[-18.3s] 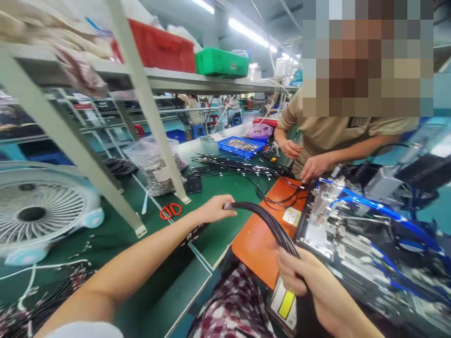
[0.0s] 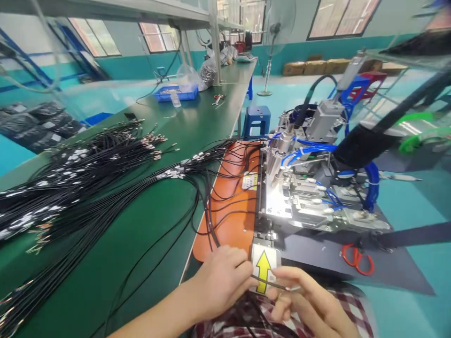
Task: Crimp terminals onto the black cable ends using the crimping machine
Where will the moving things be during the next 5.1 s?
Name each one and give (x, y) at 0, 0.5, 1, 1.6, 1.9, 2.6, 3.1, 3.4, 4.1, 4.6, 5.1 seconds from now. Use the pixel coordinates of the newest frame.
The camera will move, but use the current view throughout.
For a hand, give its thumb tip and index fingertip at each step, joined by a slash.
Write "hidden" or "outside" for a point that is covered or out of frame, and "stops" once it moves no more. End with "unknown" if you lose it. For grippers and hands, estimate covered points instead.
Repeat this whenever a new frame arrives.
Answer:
single black cable with stripped end: (255, 279) (272, 252) (286, 240) (293, 239) (279, 239) (272, 236) (276, 241) (279, 240) (291, 266) (264, 272) (258, 260)
left hand: (256, 280)/(244, 283) (279, 252)/(284, 259) (292, 243)/(294, 250) (294, 241)/(300, 245) (287, 239)/(291, 242) (286, 238)/(283, 240) (291, 245)/(287, 241) (290, 243)/(283, 233) (309, 283)/(304, 287) (269, 274)/(278, 256) (190, 235)/(194, 225)

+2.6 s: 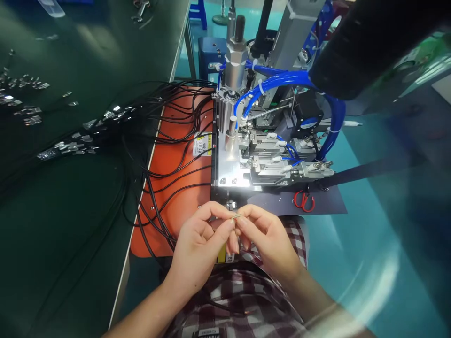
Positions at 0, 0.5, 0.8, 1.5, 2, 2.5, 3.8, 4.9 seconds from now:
single black cable with stripped end: (221, 220) (227, 225) (229, 223) (243, 251) (208, 275) (200, 261) (219, 227) (221, 227)
left hand: (237, 219)/(234, 221) (244, 225)/(240, 218) (242, 224)/(235, 212) (262, 262)/(257, 267) (212, 281)/(225, 252) (93, 253)/(98, 235) (227, 229)/(231, 230) (235, 226)/(230, 234)
right hand: (236, 216)/(238, 227) (247, 219)/(246, 223) (247, 219)/(247, 228) (259, 248)/(253, 262) (232, 270)/(230, 269) (230, 250)/(222, 255) (235, 225)/(234, 234) (236, 223)/(236, 230)

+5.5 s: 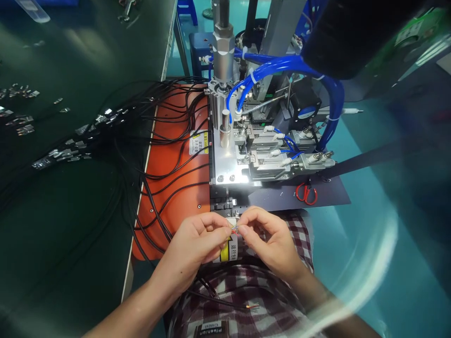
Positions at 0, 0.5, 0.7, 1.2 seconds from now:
right hand: (240, 227)/(240, 233) (245, 226)/(243, 230) (244, 232)/(240, 232) (245, 236)/(241, 236)

